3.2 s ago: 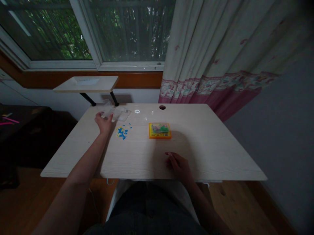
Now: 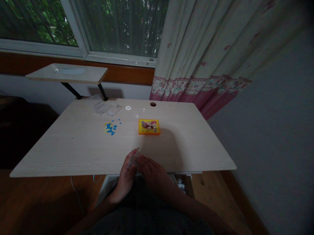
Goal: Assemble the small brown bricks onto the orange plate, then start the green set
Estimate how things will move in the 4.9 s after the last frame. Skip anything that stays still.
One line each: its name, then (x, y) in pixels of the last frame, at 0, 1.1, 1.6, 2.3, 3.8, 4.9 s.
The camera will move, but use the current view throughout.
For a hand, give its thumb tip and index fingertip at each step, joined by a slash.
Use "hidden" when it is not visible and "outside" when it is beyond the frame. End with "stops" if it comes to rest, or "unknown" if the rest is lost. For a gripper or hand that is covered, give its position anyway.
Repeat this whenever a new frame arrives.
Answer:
clear plastic hinged box: (134, 161) (140, 155) (103, 129) (107, 120) (114, 123) (102, 112)
left hand: (135, 166)/(135, 153) (124, 159)/(129, 146) (90, 129)/(87, 125) (102, 124)/(94, 116) (112, 132)/(110, 119) (96, 115)/(93, 112)
right hand: (144, 170)/(138, 162) (168, 150)/(163, 142) (167, 158)/(163, 153) (165, 160)/(162, 155) stops

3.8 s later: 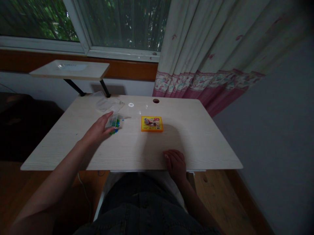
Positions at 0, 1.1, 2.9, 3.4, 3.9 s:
clear plastic hinged box: (116, 120) (104, 109) (103, 104) stops
left hand: (115, 129)/(112, 116) (98, 112)/(95, 109) (97, 108)/(93, 107) (99, 108)/(95, 107) (91, 103)/(84, 98)
right hand: (167, 157)/(163, 153) (166, 157)/(163, 154) (167, 153)/(164, 147) (153, 135)/(156, 117) (152, 134)/(154, 118)

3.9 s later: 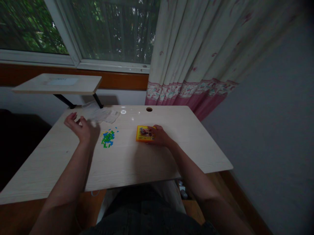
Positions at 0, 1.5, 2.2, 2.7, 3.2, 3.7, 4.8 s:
orange plastic hinged box: (146, 134) (143, 146) (143, 145) (125, 139) (96, 129) (100, 129) (110, 125)
left hand: (83, 117)/(76, 113) (129, 142)/(140, 133) (124, 133)/(138, 132) (99, 130)/(117, 126) (76, 127)/(85, 120) (95, 130)/(92, 120) (108, 139)/(106, 120)
right hand: (148, 143)/(148, 127) (143, 155)/(147, 142) (159, 136)/(154, 143) (158, 143)/(154, 137) (160, 157)/(154, 153) (159, 158)/(153, 157) (159, 158)/(153, 158)

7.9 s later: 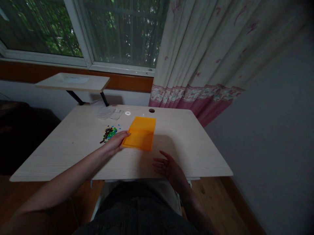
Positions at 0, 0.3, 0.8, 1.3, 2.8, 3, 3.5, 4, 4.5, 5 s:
orange plastic hinged box: (140, 134) (136, 116) (131, 111) stops
left hand: (132, 135)/(133, 133) (134, 119)/(134, 116) (126, 115)/(125, 113) (124, 124)/(122, 119) unknown
right hand: (168, 154)/(160, 152) (166, 145)/(160, 143) (171, 153)/(163, 152) (176, 152)/(171, 146) (151, 151)/(155, 140) (151, 151)/(156, 140) unknown

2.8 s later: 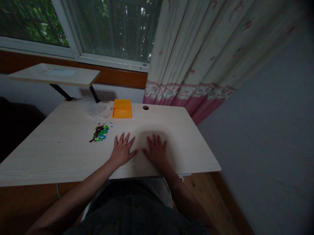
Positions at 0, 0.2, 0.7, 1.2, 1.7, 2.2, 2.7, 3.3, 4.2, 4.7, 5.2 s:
pile of small mixed-colour bricks: (101, 133) (101, 133) (101, 133) (101, 133) (101, 133) (101, 133) (102, 132) (108, 131) (133, 139) stops

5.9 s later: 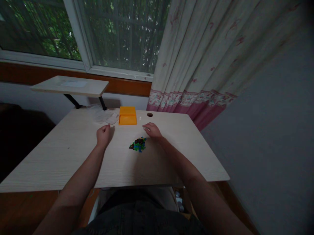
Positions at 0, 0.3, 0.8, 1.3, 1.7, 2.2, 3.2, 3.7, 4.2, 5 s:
orange plastic hinged box: (128, 116) (128, 116) (137, 120) (154, 124) (159, 125) stops
clear plastic hinged box: (103, 116) (103, 116) (103, 116) (103, 116) (103, 116) (103, 116) (103, 110) (113, 108) (142, 123) (143, 122)
right hand: (145, 129)/(143, 126) (137, 125)/(136, 123) (148, 127)/(147, 126) (164, 133)/(164, 133) (168, 135)/(167, 135) stops

